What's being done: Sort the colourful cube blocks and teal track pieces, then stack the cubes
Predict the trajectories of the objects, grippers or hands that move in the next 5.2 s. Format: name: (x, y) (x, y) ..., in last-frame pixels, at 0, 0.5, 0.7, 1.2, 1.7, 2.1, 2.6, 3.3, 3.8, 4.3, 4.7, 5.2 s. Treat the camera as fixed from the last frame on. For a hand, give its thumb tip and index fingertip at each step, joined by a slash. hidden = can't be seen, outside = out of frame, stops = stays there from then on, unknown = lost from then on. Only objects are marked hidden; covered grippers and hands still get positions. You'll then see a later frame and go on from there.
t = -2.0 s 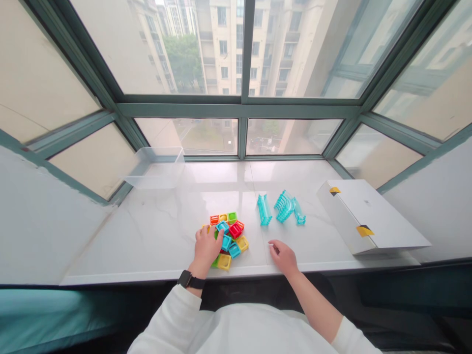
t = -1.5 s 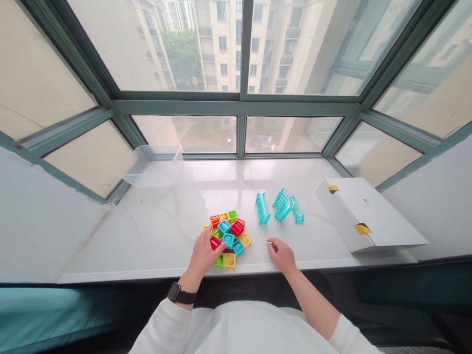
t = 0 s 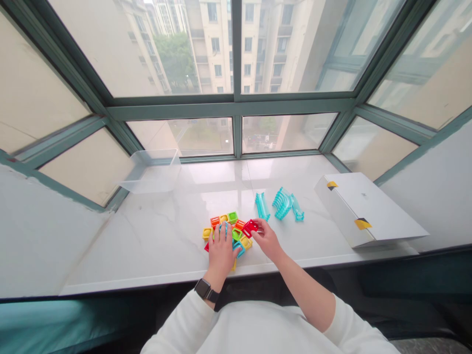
red cube block: (250, 228) (286, 229) (287, 229) (287, 232) (290, 231) (287, 230) stops
yellow cube block: (246, 242) (246, 242) (246, 242) (246, 242) (246, 242) (246, 242) (246, 242) (245, 241) (248, 240) (256, 240) (259, 237) (260, 238)
right hand: (252, 232)/(253, 222) (282, 235)/(287, 233) (284, 234)/(284, 235) (283, 235)/(284, 232) (287, 236)/(292, 226) (284, 235)/(289, 225) (282, 234)/(289, 224) (248, 249)/(241, 235) (247, 246)/(245, 236) (258, 246)/(258, 234) (261, 240)/(262, 231) (264, 244)/(264, 228)

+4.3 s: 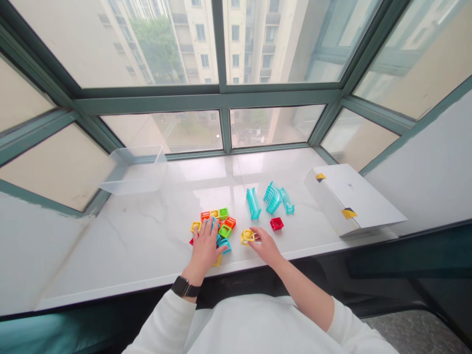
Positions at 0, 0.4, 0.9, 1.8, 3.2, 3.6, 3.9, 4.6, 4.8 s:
yellow cube block: (248, 236) (250, 233) (250, 235) (252, 237) (261, 230) (258, 228) stops
left hand: (223, 243)/(218, 222) (237, 247)/(238, 238) (242, 246)/(247, 238) (240, 248)/(253, 244) (257, 245)/(254, 234) (260, 243)/(259, 228) (259, 245)/(260, 229) stops
right hand: (250, 242)/(249, 231) (252, 236)/(253, 227) (254, 241)/(254, 225) (255, 243)/(253, 226) (266, 236)/(259, 224) (264, 232)/(256, 222) (274, 227)/(268, 218) (276, 227)/(275, 219) (276, 227)/(275, 219)

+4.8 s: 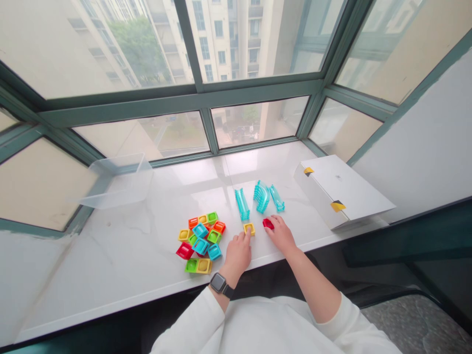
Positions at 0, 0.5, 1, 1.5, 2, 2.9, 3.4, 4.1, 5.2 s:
yellow cube block: (204, 265) (204, 265) (204, 265) (204, 265) (204, 265) (204, 265) (204, 265) (211, 271) (234, 244)
left hand: (248, 247)/(250, 229) (248, 248)/(250, 229) (248, 245)/(250, 228) (247, 246)/(250, 227) (199, 240)/(200, 231) (202, 252)/(199, 243) (199, 254)/(199, 249) (205, 262)/(207, 247) (209, 256)/(207, 241)
right hand: (267, 227)/(266, 218) (267, 227)/(265, 219) (265, 227)/(264, 218) (265, 227)/(265, 217) (269, 229)/(265, 222) (215, 262)/(209, 243) (222, 262)/(211, 247) (216, 276)/(212, 264) (242, 250)/(244, 235)

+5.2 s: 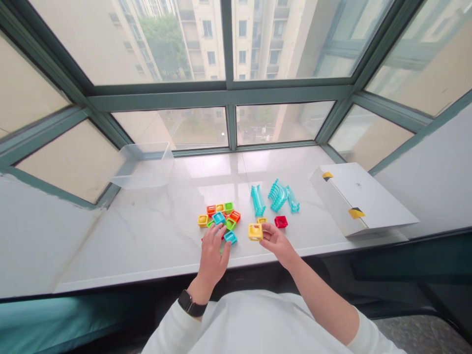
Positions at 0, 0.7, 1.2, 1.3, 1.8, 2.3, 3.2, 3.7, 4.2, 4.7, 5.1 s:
yellow cube block: (255, 232) (250, 236) (249, 233) (249, 233) (256, 228) (264, 222) stops
left hand: (227, 242)/(227, 227) (246, 241)/(247, 237) (239, 228)/(247, 229) (239, 228)/(249, 228) (245, 229)/(247, 226) (258, 231)/(260, 215) (259, 229)/(258, 215) (259, 228)/(258, 214) (259, 227)/(259, 215) (259, 227)/(259, 216) (254, 230)/(254, 216)
right hand: (260, 240)/(260, 228) (252, 245)/(253, 228) (253, 245)/(253, 229) (253, 244)/(254, 228) (258, 237)/(260, 220) (268, 230)/(268, 215) (272, 225)/(267, 214) stops

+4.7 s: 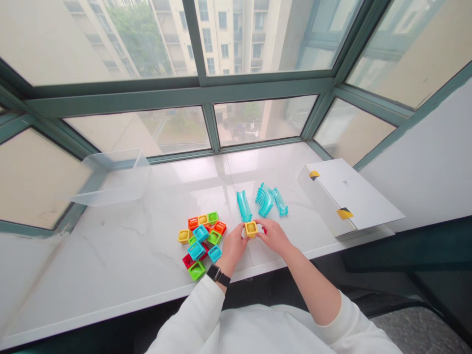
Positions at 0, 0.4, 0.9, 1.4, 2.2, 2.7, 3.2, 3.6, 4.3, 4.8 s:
blue cube block: (196, 251) (196, 251) (196, 250) (198, 250) (188, 249) (189, 247) (213, 249) (226, 252) (233, 254) (245, 257)
left hand: (247, 237)/(246, 225) (241, 242)/(240, 226) (197, 255)/(194, 243) (195, 257)/(197, 243) (187, 258)/(181, 245) (186, 255)/(181, 245) (201, 253)/(208, 239) (223, 266)/(222, 249) (232, 261)/(229, 249) (244, 267)/(239, 251)
right hand: (258, 233)/(253, 222) (258, 233)/(252, 221) (261, 231)/(257, 221) (212, 260)/(202, 238) (206, 261)/(200, 235) (205, 262)/(200, 235) (221, 263)/(217, 241) (233, 264)/(232, 246) (234, 267)/(233, 243) (246, 268)/(243, 245)

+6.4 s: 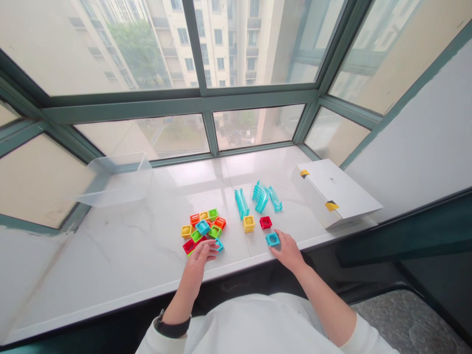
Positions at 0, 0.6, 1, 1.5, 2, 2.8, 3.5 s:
green cube block: (195, 257) (195, 257) (195, 257) (195, 258) (195, 258) (187, 262) (195, 243)
left hand: (208, 244)/(214, 242) (194, 243)/(198, 241) (184, 244)/(182, 240) (197, 262)/(196, 255) (194, 264)/(200, 261) (182, 267)/(186, 267) (195, 239)/(195, 234)
right hand: (273, 246)/(274, 231) (273, 247)/(274, 229) (276, 237)/(274, 225) (214, 259)/(206, 246) (201, 260)/(193, 247) (203, 267)/(195, 247) (213, 251)/(206, 234)

